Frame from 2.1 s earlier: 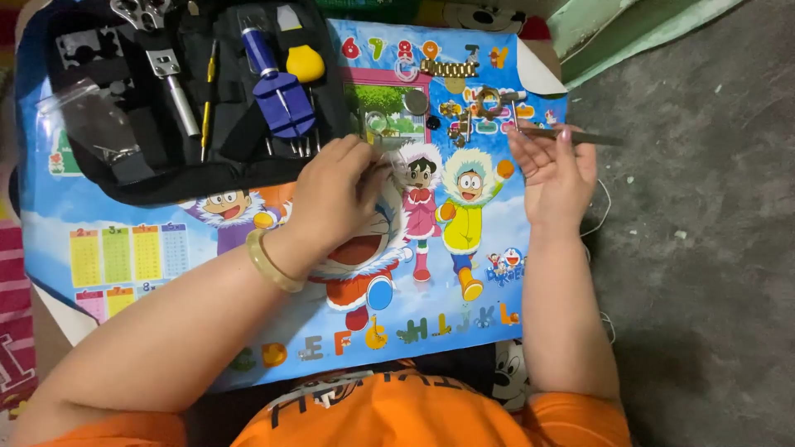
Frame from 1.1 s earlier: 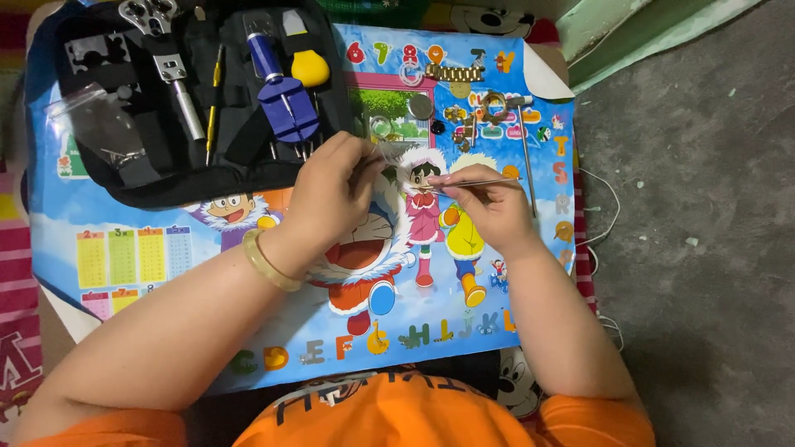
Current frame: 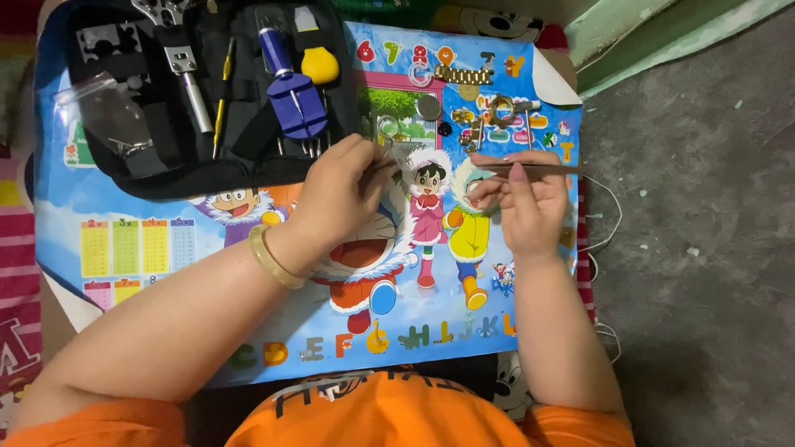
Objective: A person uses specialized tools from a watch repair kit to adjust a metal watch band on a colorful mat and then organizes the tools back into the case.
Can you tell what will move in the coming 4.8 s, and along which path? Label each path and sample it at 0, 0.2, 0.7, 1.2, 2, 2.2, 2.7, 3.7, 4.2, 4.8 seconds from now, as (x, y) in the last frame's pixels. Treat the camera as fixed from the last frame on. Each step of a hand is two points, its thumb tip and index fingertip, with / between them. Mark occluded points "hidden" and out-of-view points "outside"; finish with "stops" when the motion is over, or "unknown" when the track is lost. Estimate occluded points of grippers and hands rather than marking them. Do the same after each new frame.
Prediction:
metal tweezers: (528, 168) (509, 173) (478, 202) (506, 197) (468, 37) (469, 41) (403, 128) (431, 140) (470, 195) (412, 245)
gold metal watch band: (463, 76) (463, 76) (463, 76) (463, 76) (454, 65) (461, 62) (410, 145) (427, 158) stops
small clear plastic bag of pins: (397, 158) (398, 155) (398, 154) (400, 156) (395, 158) (397, 156) (389, 142) stops
left hand: (387, 166)/(384, 164) (385, 166)/(383, 164) (387, 167)/(384, 165) (389, 166)/(385, 164) (389, 171)/(377, 173) (390, 171)/(382, 170) (376, 153)/(377, 148) (375, 151)/(374, 148) stops
right hand: (518, 166)/(513, 160) (485, 179)/(486, 175) (450, 201)/(448, 192) (468, 186)/(467, 183) (463, 77)/(483, 71) (471, 75)/(487, 71) (426, 158)/(410, 143) (453, 152)/(453, 154) (496, 202)/(481, 206) (451, 178)/(455, 162)

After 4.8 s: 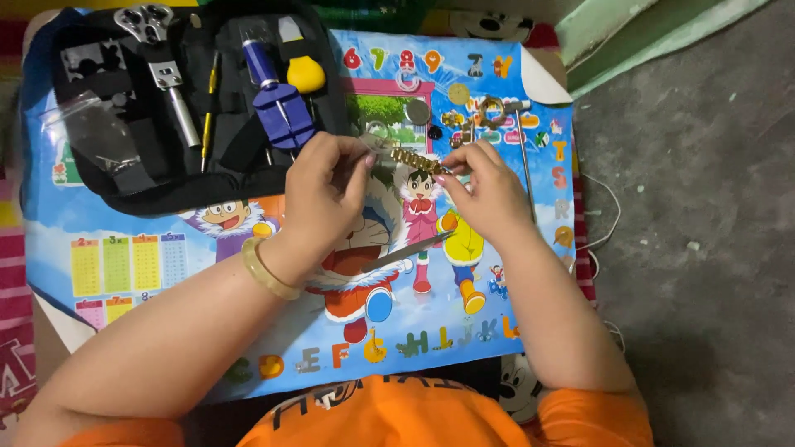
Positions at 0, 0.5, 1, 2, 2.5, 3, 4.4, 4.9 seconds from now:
gold metal watch band: (420, 161) (416, 168) (411, 170) (400, 161) (411, 161) (414, 160) stops
right hand: (442, 183)/(445, 167) (439, 189)/(429, 174) (442, 191)/(445, 161) (424, 202)/(414, 162) (450, 174)/(444, 138) (431, 169)/(441, 160) (439, 171)/(443, 166) (441, 170)/(441, 161)

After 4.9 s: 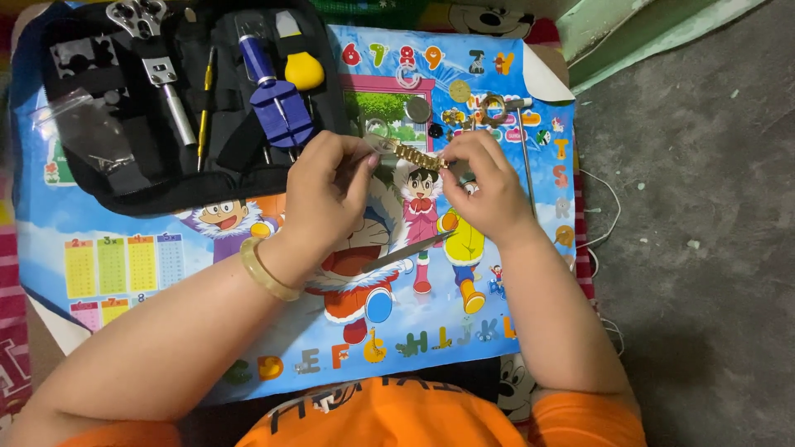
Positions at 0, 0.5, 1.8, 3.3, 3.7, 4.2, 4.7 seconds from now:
right hand: (443, 168)/(443, 159) (469, 167)/(467, 144) (440, 190)/(445, 137) (449, 199)/(425, 168) (444, 202)/(422, 170) (457, 191)/(430, 161) (437, 250)/(429, 239)

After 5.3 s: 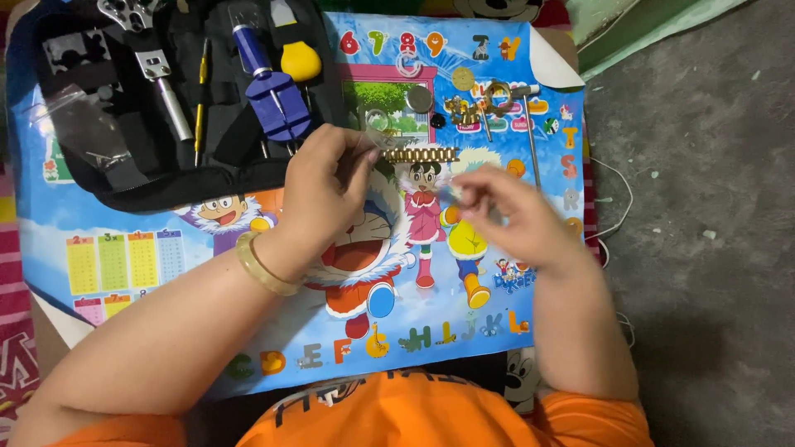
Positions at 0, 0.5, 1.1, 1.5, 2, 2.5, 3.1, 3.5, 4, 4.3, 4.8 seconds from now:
metal tweezers: (470, 205) (537, 173) (510, 196) (476, 208) (475, 209) (499, 200) (482, 216) (474, 217) (481, 205) (485, 219) (470, 233)
right hand: (471, 216)/(450, 190) (488, 189)/(490, 180) (462, 196)/(466, 179) (443, 197)/(446, 186) (448, 193)/(444, 191) (471, 186)/(470, 182) (450, 206)/(454, 197) (445, 204)/(446, 207) (454, 190)/(453, 191) (447, 201)/(449, 206) (437, 214)/(436, 219)

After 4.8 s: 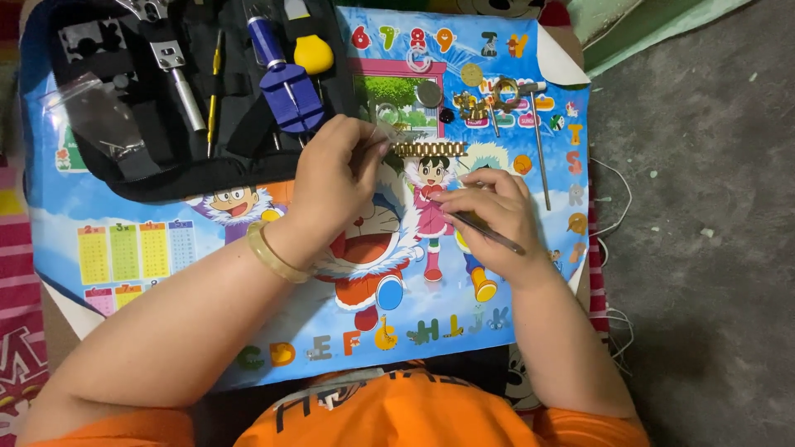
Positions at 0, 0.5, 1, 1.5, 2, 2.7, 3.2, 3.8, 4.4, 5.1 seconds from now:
metal tweezers: (479, 226) (469, 220) (496, 195) (496, 198) (486, 215) (483, 205) (489, 200) (465, 209) (437, 211) (565, 166)
small clear plastic bag of pins: (391, 132) (391, 132) (391, 134) (392, 133) (391, 134) (391, 134) (391, 133) (392, 134) (393, 137) (409, 151)
left hand: (379, 145)/(376, 144) (380, 143)/(377, 145) (379, 143)/(377, 145) (380, 146)/(376, 145) (380, 144)/(376, 146) (380, 143)/(376, 145) (380, 144)/(377, 144) (381, 144)/(377, 144) (383, 147)/(378, 146) (394, 155)/(395, 157)
right hand: (446, 207)/(445, 212) (440, 204)/(440, 211) (466, 182)/(469, 186) (465, 180)/(467, 183) (447, 200)/(453, 199) (458, 184)/(456, 185) (461, 183)/(460, 184) (440, 188)/(442, 193) (419, 192)/(415, 193) (562, 152)/(556, 149)

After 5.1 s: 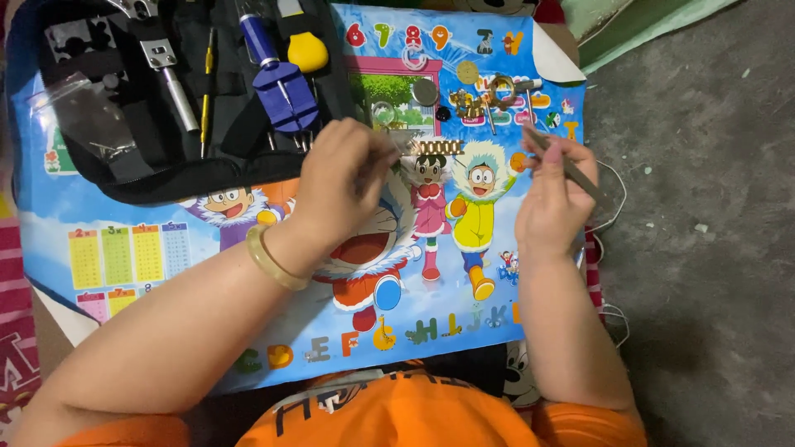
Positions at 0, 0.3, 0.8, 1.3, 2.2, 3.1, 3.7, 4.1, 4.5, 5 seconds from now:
metal tweezers: (562, 163) (519, 194) (524, 199) (515, 196) (516, 200) (538, 199) (508, 230) (509, 215) (475, 191) (476, 187)
small clear plastic bag of pins: (405, 149) (419, 165) (431, 177) (432, 189) (434, 191) (434, 219) (434, 223) (432, 224) (431, 235) (430, 246)
left hand: (390, 153)/(391, 155) (404, 167)/(405, 164) (417, 175)/(417, 175) (418, 184)/(424, 185) (426, 191)/(445, 161) (426, 228)/(433, 204) (419, 227)/(424, 211) (420, 231)/(419, 223) (415, 243)/(415, 238) (410, 255)/(414, 247)
right hand: (558, 149)/(552, 146) (488, 198)/(487, 194) (492, 199)/(494, 189) (478, 196)/(482, 194) (483, 202)/(480, 194) (485, 207)/(487, 201) (477, 241)/(476, 236) (480, 223)/(482, 223) (442, 181)/(445, 179) (442, 177)/(446, 177)

